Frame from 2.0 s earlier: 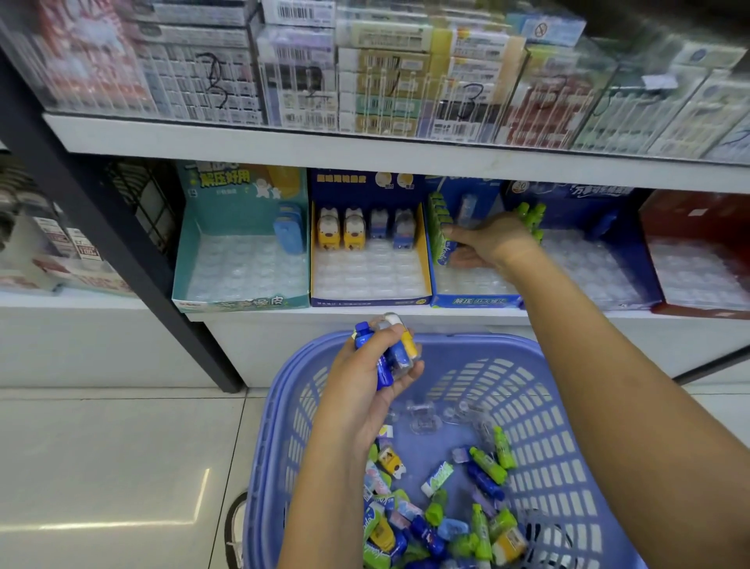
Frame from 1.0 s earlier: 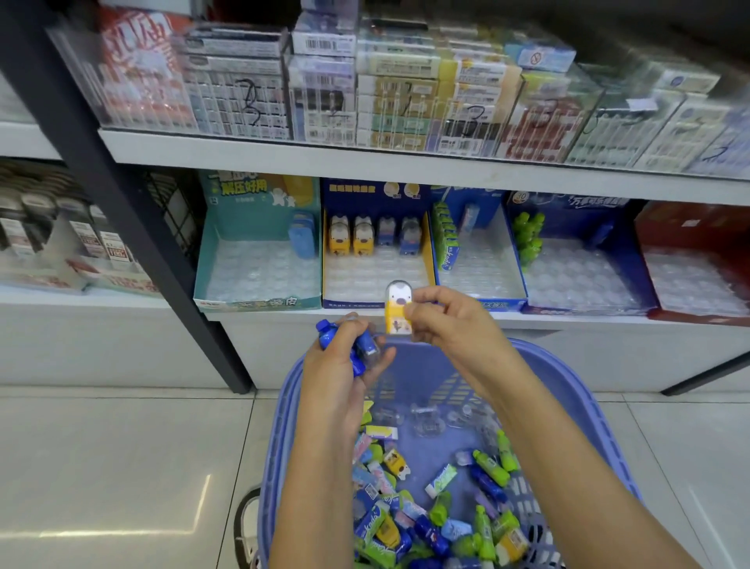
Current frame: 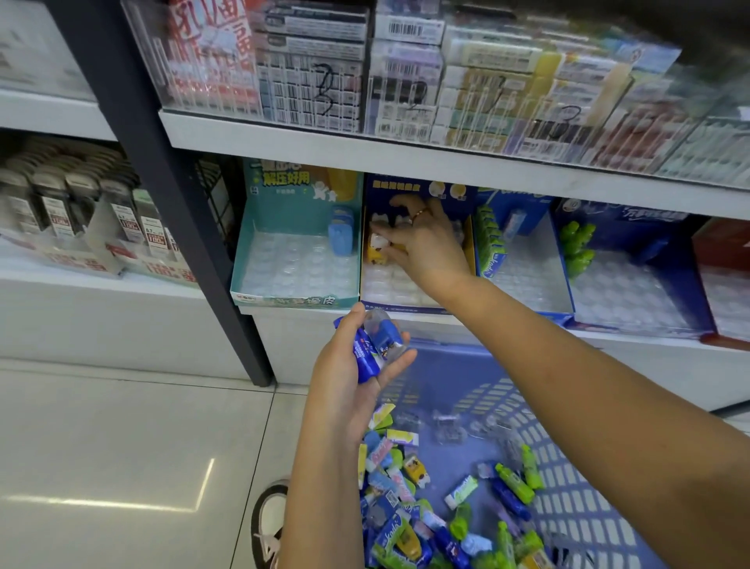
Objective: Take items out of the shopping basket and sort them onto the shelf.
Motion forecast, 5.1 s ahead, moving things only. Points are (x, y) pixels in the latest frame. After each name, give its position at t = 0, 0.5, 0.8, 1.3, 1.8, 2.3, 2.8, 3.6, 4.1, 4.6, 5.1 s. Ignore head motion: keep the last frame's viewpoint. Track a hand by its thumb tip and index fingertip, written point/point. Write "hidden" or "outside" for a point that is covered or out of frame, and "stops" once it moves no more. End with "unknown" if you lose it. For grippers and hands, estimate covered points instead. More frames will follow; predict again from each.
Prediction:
blue and gray cartoon eraser: (386, 334) (421, 333) (455, 240) (431, 240) stops
blue gum-pack eraser with green trim: hidden (403, 356) (385, 350) (382, 337) (400, 334) (540, 237) (537, 218) (502, 215) (502, 217) (503, 218) (503, 225)
blue bottle-shaped eraser: (363, 352) (392, 363) (376, 361) (373, 358) (383, 364) (399, 369) (433, 348) (449, 342) (455, 339) (455, 341) (461, 339)
left hand: (367, 305)/(386, 318) (406, 318)/(422, 305) (379, 309)/(403, 317) (367, 304)/(398, 315) (397, 313)/(425, 314) (410, 311)/(433, 346) (435, 333)/(454, 325) (460, 338)/(462, 323) (462, 334)/(463, 324) (463, 337)/(462, 324) (469, 336)/(466, 323)
right hand: (387, 243)/(375, 219) (410, 345)/(404, 313) (462, 238)/(463, 222) (434, 237)/(438, 227) (395, 339)/(394, 313) (559, 234)/(557, 224) (553, 204)/(553, 206) (511, 196)/(511, 201) unknown

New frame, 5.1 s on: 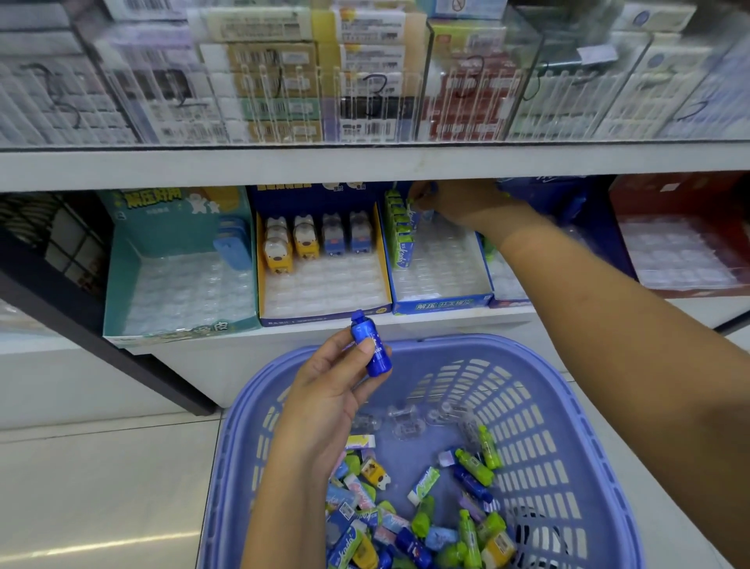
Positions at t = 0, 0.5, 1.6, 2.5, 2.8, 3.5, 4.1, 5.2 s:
blue bottle-shaped eraser: (370, 344) (359, 338) (578, 210) (556, 209) stops
green bottle-shaped eraser: (489, 447) (489, 447) (489, 447) (489, 447) (489, 447) (471, 436) (453, 424) (545, 215)
green bottle-shaped eraser: (475, 467) (475, 467) (475, 467) (475, 467) (475, 467) (465, 460) (455, 454) (457, 350)
green bottle-shaped eraser: (423, 516) (423, 516) (423, 516) (423, 516) (423, 516) (409, 483) (396, 453) (406, 372)
blue bottle-shaped eraser: (471, 483) (471, 483) (471, 483) (471, 483) (471, 483) (452, 456) (434, 431) (428, 359)
left hand: (368, 343)/(373, 325) (358, 342)/(359, 333) (547, 309)/(546, 263) (537, 323)/(540, 270) (486, 387)/(484, 381) (422, 512)/(403, 502) (414, 441)/(419, 449) (444, 350)/(453, 340)
right hand: (413, 205)/(411, 205) (369, 348)/(370, 323) (578, 204)/(582, 202) (557, 207)/(567, 194) (487, 348)/(514, 345) (462, 464)/(471, 433) (427, 431)/(421, 415) (537, 207)/(552, 205)

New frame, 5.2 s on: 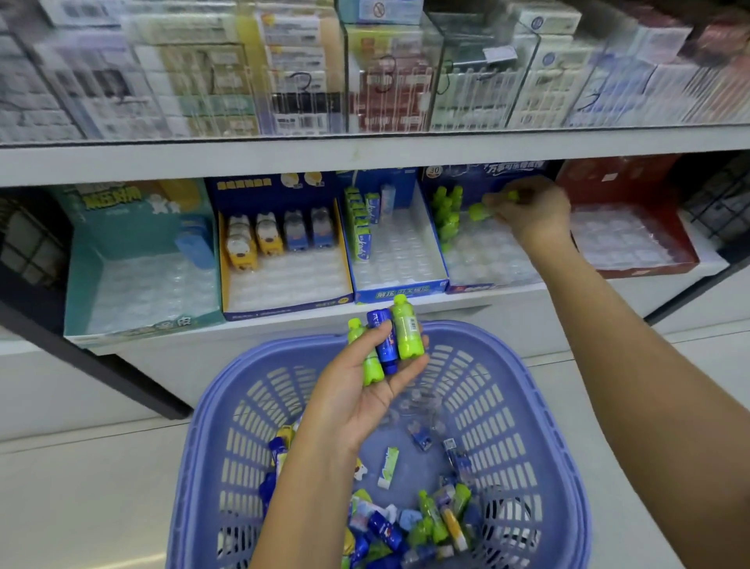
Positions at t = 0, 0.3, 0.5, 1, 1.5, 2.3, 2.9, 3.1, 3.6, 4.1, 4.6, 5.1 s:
green bottle-shaped eraser: (492, 205) (468, 200) (467, 201) (460, 205) (463, 212) stops
green bottle-shaped eraser: (407, 327) (408, 324) (411, 323) (412, 319) (428, 319) (476, 197) stops
green bottle-shaped eraser: (364, 353) (369, 347) (372, 344) (370, 341) (384, 346) (389, 344) (388, 348) (405, 359) (504, 215) (479, 214) stops
blue bottle-shaped eraser: (384, 340) (386, 335) (390, 333) (391, 329) (405, 331) (406, 333) (401, 337) (417, 341) (403, 345) (400, 339) (431, 311) (543, 204)
left hand: (396, 329)/(408, 322) (399, 327)/(406, 322) (402, 326)/(409, 321) (394, 315)/(407, 314) (410, 317)/(420, 308) (401, 315)/(420, 314) (398, 315)/(418, 316) (417, 321)/(444, 335) (397, 321)/(433, 327) (409, 339)/(413, 318) (437, 315)/(426, 298) (516, 304)/(498, 262)
right hand: (485, 198)/(499, 196) (465, 212)/(466, 194) (461, 212)/(467, 191) (452, 214)/(463, 213) (402, 311)/(426, 315) (476, 202)/(479, 194) (403, 308)/(403, 282) (390, 381)/(368, 334) (500, 215)/(508, 201) (473, 219)/(484, 211) (452, 317)/(429, 298) (536, 206)/(550, 189)

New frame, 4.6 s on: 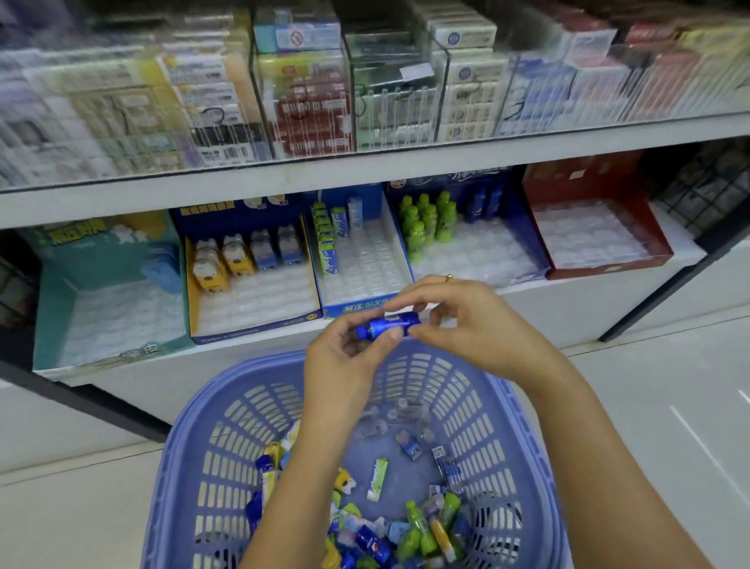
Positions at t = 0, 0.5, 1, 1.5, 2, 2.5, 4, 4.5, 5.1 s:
blue bottle-shaped eraser: (389, 325) (507, 207) (505, 205) (502, 211) stops
green bottle-shaped eraser: hidden hidden hidden hidden (450, 512) hidden (437, 443) (485, 339) (449, 224)
green bottle-shaped eraser: (421, 528) (421, 528) (421, 528) (421, 528) (421, 528) hidden (407, 424) (430, 370) (387, 329)
green bottle-shaped eraser: (408, 544) (408, 544) (408, 544) (408, 544) (408, 544) hidden (386, 428) (410, 385) (368, 348)
blue bottle-shaped eraser: (373, 544) (373, 544) (373, 544) (373, 544) hidden hidden (364, 429) (385, 382) (343, 346)
left hand: (397, 328)/(386, 312) (482, 311)/(464, 268) (475, 324)/(464, 271) (475, 322)/(465, 271) (381, 545)/(377, 498) (400, 563)/(388, 526) (380, 395)/(404, 400) (429, 382)/(432, 354) (386, 339)/(387, 317)
right hand: (410, 329)/(385, 313) (500, 210)/(513, 192) (501, 206)/(516, 196) (494, 218)/(512, 207) (428, 519)/(416, 471) (405, 539)/(425, 502) (383, 385)/(386, 403) (474, 326)/(459, 323) (441, 229)/(452, 219)

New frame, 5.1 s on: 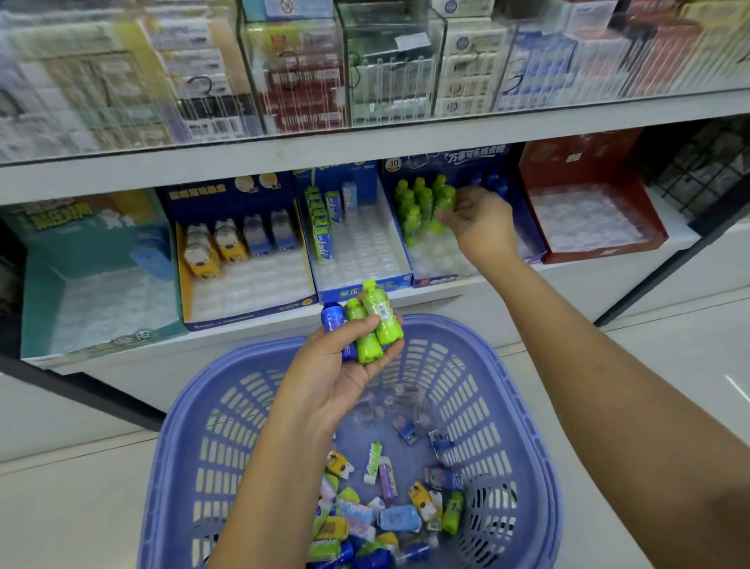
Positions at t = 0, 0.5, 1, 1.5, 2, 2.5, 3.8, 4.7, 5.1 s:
green bottle-shaped eraser: (444, 208) (432, 222) stops
green bottle-shaped eraser: (382, 312) (369, 308) (368, 310) (465, 214) (448, 219) stops
green bottle-shaped eraser: (363, 331) (353, 327) (351, 325) (354, 316) (360, 310) (383, 307) (418, 239) stops
blue bottle-shaped eraser: (337, 328) (327, 324) (322, 324) (328, 323) (336, 323) (358, 322) (422, 268) (478, 199) (478, 201)
left hand: (382, 322)/(382, 301) (367, 317)/(371, 297) (368, 317)/(368, 301) (362, 307)/(364, 292) (373, 309)/(378, 294) (397, 326)/(401, 319) (433, 275)/(425, 254) (461, 306)/(451, 255) (410, 372)/(415, 356)
right hand: (436, 213)/(447, 203) (430, 220)/(445, 223) (408, 233)/(423, 245) (459, 213)/(463, 210) (447, 224)/(449, 221) (378, 316)/(376, 315) (426, 257)/(426, 248) (475, 204)/(483, 189) (427, 330)/(445, 326)

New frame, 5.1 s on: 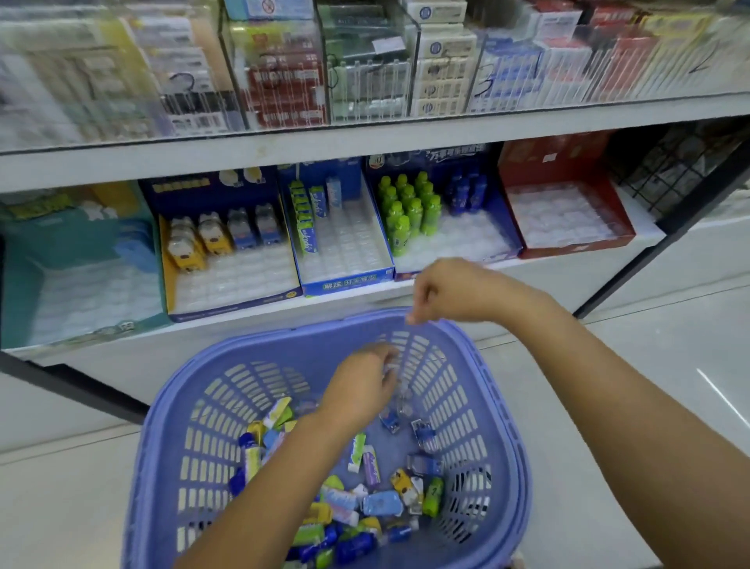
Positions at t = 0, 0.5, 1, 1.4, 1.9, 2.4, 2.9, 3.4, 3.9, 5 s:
blue and gray cartoon eraser: (424, 465) hidden hidden hidden (436, 501) (425, 460) (394, 440) (351, 326) (259, 224) (229, 244)
bunch of blue and gray cartoon erasers: hidden hidden hidden hidden hidden (372, 543) (360, 430) (305, 381) (206, 349) (209, 342)
left hand: (392, 365)/(397, 350) (341, 531)/(334, 472) (347, 532)/(342, 491) (348, 531)/(336, 498) (432, 534)/(410, 532) (370, 552)/(372, 539) (363, 401)/(391, 401) (298, 349)/(325, 340) (192, 317)/(208, 312) (194, 321)/(200, 300)
right hand: (407, 324)/(425, 319) (420, 467)/(407, 403) (414, 481)/(401, 430) (418, 494)/(402, 447) (418, 505)/(437, 496) (395, 450)/(409, 448) (357, 420)/(361, 420) (353, 326)/(346, 313) (261, 225)/(257, 206) (199, 327)/(221, 326)

